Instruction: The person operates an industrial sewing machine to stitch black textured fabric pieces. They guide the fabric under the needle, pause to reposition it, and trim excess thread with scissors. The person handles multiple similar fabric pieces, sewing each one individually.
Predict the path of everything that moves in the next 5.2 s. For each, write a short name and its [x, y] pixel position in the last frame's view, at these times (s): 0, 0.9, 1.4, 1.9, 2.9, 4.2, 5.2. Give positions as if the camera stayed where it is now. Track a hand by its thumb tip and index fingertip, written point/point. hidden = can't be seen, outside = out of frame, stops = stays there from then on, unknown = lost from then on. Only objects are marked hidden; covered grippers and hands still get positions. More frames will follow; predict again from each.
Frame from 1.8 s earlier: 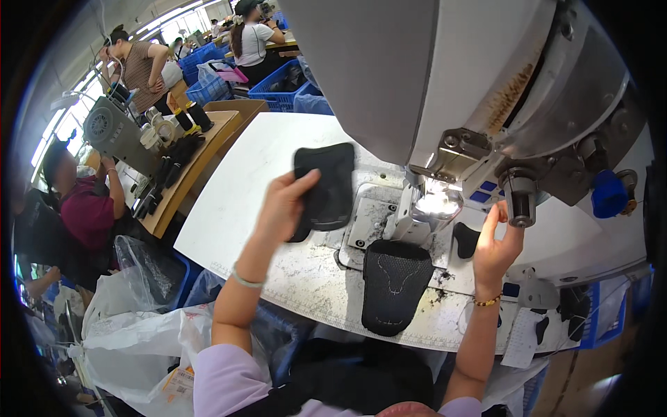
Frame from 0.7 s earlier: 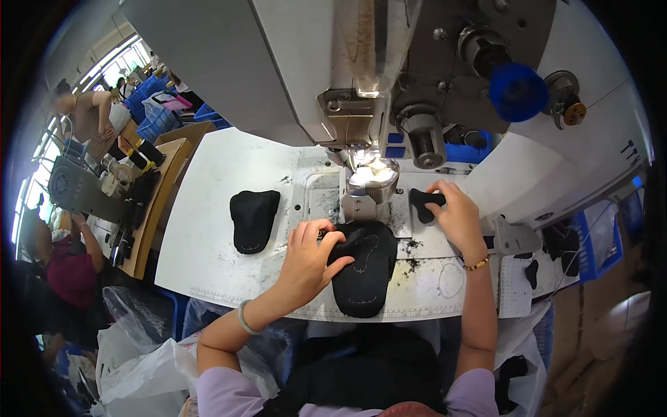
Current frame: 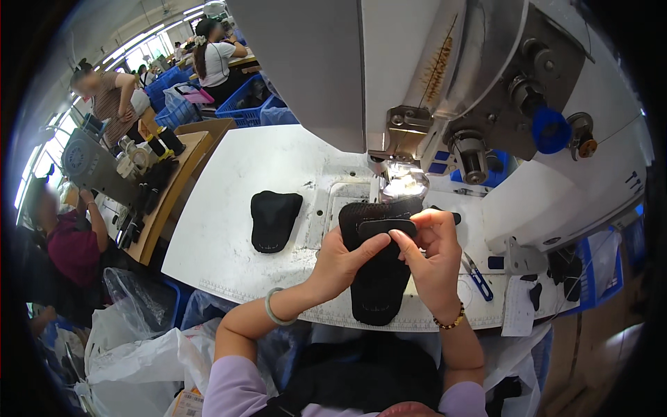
black mesh shoe tongue: [379, 250] [378, 239] [372, 212] [380, 207] [380, 205] [382, 197] [377, 202]
small black T-shaped patch: [386, 228] [380, 223] [380, 195] [380, 188] [373, 187] [360, 189] [365, 205]
left hand: [373, 228]/[381, 224] [374, 217]/[384, 217] [358, 180]/[369, 181] [370, 171]/[380, 176] [368, 175]/[378, 176] [374, 183]/[377, 186] [366, 185]/[373, 179]
right hand: [395, 235]/[413, 220] [405, 250]/[390, 252] [393, 223]/[384, 200] [404, 228]/[391, 198] [409, 229]/[393, 207] [432, 218]/[415, 198] [409, 215]/[397, 205]

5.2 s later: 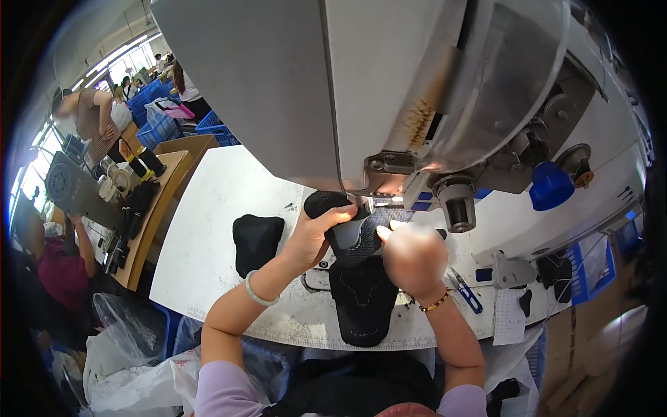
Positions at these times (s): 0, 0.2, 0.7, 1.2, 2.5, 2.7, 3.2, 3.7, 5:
black mesh shoe tongue: [360, 229] [359, 227] [362, 229] [361, 227] [368, 222] [366, 220] [369, 220] [372, 221] [376, 235]
small black T-shaped patch: [347, 230] [357, 233] [368, 231] [357, 229] [369, 216] [365, 214] [367, 213] [367, 219] [369, 232]
left hand: [347, 211]/[354, 204] [352, 214]/[357, 210] [358, 222]/[360, 214] [337, 254]/[342, 242] [348, 227]/[358, 214] [347, 216]/[354, 210] [347, 222]/[358, 212] [340, 229]/[360, 216] [346, 249]/[367, 222]
right hand: [393, 239]/[380, 232] [394, 241]/[384, 229] [392, 245]/[386, 235] [391, 250]/[380, 244] [381, 243]/[371, 230] [380, 241]/[372, 225] [380, 236]/[378, 220] [375, 245]/[377, 233] [381, 265]/[377, 256]

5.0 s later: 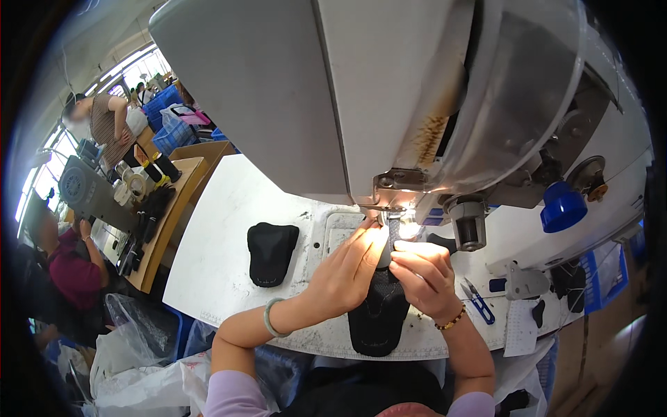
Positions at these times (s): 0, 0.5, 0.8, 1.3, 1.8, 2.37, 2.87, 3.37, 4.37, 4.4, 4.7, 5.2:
black mesh shoe tongue: [390, 246] [384, 246] [381, 241] [379, 232] [369, 228] [369, 242] [370, 245] [381, 255] [379, 250] [379, 249] [375, 244] [379, 243]
small black T-shaped patch: [382, 243] [382, 238] [381, 230] [378, 224] [368, 218] [371, 224] [364, 228] [368, 242] [365, 225] stops
left hand: [359, 260]/[381, 233] [364, 249]/[379, 229] [366, 238]/[374, 225] [357, 228]/[368, 218] [360, 201]/[368, 200] [358, 220]/[370, 212] [365, 231]/[372, 220] [374, 245]/[379, 232] [373, 226]/[374, 219] [372, 226]/[373, 220] [364, 222]/[373, 221] [360, 206]/[369, 204]
right hand: [394, 276]/[390, 267] [400, 262]/[394, 254] [400, 254]/[387, 243] [395, 251]/[393, 238] [392, 246]/[397, 241] [382, 262]/[374, 247] [394, 265]/[378, 253] [411, 257]/[406, 247] [424, 252]/[405, 242] [423, 253]/[403, 243] [417, 256]/[400, 244] [421, 247]/[423, 244]

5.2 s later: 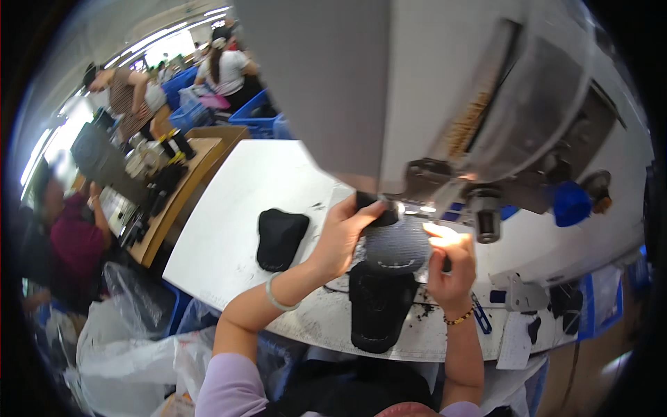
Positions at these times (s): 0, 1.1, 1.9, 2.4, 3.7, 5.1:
black mesh shoe tongue: [393, 238] [282, 239] stops
small black T-shaped patch: [382, 217] [284, 228] stops
black mesh shoe tongue: [379, 306] [381, 305] [377, 299] [382, 288] [379, 274] [388, 245]
small black T-shaped patch: hidden [448, 251] [404, 300] [391, 259] [380, 247] [386, 226]
left hand: [378, 201]/[386, 201] [372, 298]/[370, 267] [375, 279]/[374, 262] [393, 269]/[397, 251] [372, 249]/[380, 244] [385, 217]/[390, 218]
right hand: [431, 249]/[434, 245] [454, 254]/[460, 242] [411, 306]/[417, 293] [404, 263]/[421, 269] [400, 285]/[387, 275] [399, 262]/[402, 236]

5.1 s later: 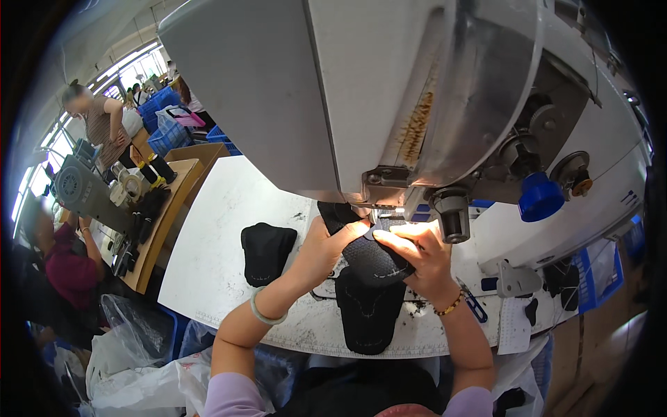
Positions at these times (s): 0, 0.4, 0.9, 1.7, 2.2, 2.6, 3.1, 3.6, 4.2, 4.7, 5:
black mesh shoe tongue: [367, 248] [364, 240] [372, 237] [375, 235] [368, 233] [367, 235] [363, 240] [364, 238] [376, 238] stops
small black T-shaped patch: [365, 228] [363, 219] [360, 216] [349, 221] [343, 231] [351, 238] [364, 243] [362, 237] [380, 242] [380, 238] [373, 229]
left hand: [361, 220]/[367, 220] [354, 216]/[361, 207] [356, 215]/[364, 206] [358, 217]/[365, 224] [330, 217]/[352, 220] [351, 223]/[358, 210] [362, 230]/[363, 222] [321, 242]/[325, 227] [364, 258]/[375, 245] [362, 250]/[373, 235] [351, 237]/[365, 223]
right hand: [382, 262]/[381, 236] [396, 263]/[378, 232] [397, 252]/[385, 240] [417, 236]/[414, 231] [423, 219]/[417, 207] [411, 243]/[404, 240] [409, 245]/[406, 235] [392, 257]/[386, 252] [400, 252]/[398, 250] [405, 252]/[392, 245] [395, 251]/[382, 239]

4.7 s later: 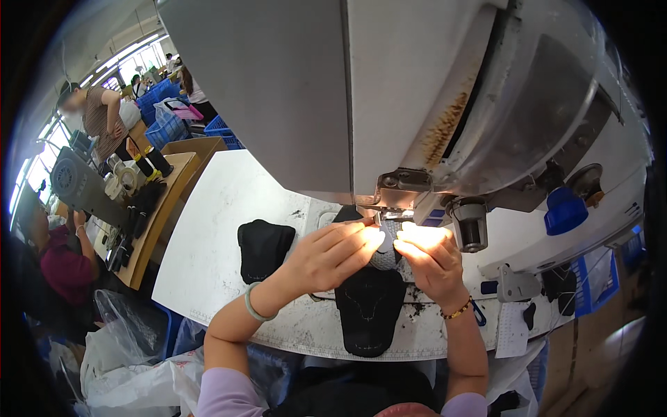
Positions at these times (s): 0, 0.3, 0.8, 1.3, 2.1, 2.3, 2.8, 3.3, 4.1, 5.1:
black mesh shoe tongue: [379, 240] [375, 237] [375, 233] [378, 231] [382, 232] [373, 233] [374, 247] [385, 247] [375, 240] [359, 232]
small black T-shaped patch: [382, 241] [376, 231] [370, 225] [373, 223] [374, 227] [367, 226] [366, 247] [380, 248] [376, 231] [360, 220]
left hand: [364, 252]/[377, 238] [353, 238]/[368, 225] [357, 227]/[364, 220] [354, 234]/[366, 222] [353, 243]/[372, 228] [351, 244]/[365, 223] [349, 258]/[369, 234] [356, 262]/[376, 238] [357, 239]/[369, 223] [352, 203]/[360, 202]
right hand: [407, 255]/[395, 248] [397, 254]/[385, 242] [396, 242]/[395, 228] [393, 248]/[392, 236] [391, 245]/[393, 231] [394, 242]/[395, 233] [387, 260]/[394, 256] [388, 276]/[386, 268] [393, 257]/[383, 246] [392, 242]/[392, 230]

